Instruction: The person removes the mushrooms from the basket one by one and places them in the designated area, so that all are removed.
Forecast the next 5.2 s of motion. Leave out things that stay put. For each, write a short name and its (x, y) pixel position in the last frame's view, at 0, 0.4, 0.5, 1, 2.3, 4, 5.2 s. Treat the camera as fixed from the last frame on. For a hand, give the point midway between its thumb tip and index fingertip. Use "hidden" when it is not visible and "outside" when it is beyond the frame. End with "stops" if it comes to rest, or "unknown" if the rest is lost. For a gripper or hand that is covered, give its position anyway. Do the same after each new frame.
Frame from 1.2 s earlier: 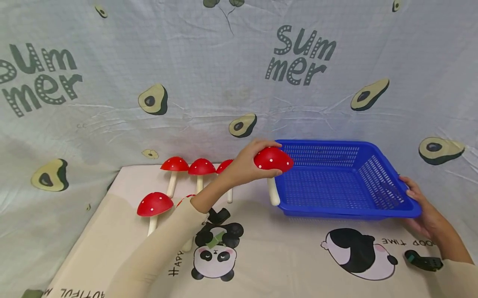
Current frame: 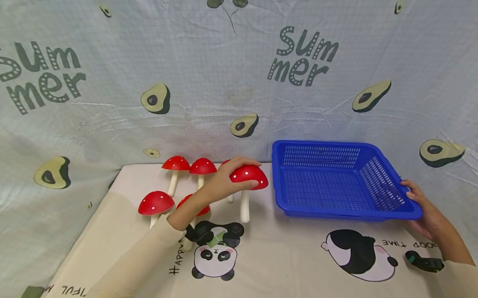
red-capped toy mushroom with white stem: (248, 182) (243, 187) (242, 189) (238, 195) (236, 207) (232, 217) (230, 215)
left hand: (255, 174) (250, 178) (249, 180) (245, 186) (241, 201) (237, 212) (233, 210)

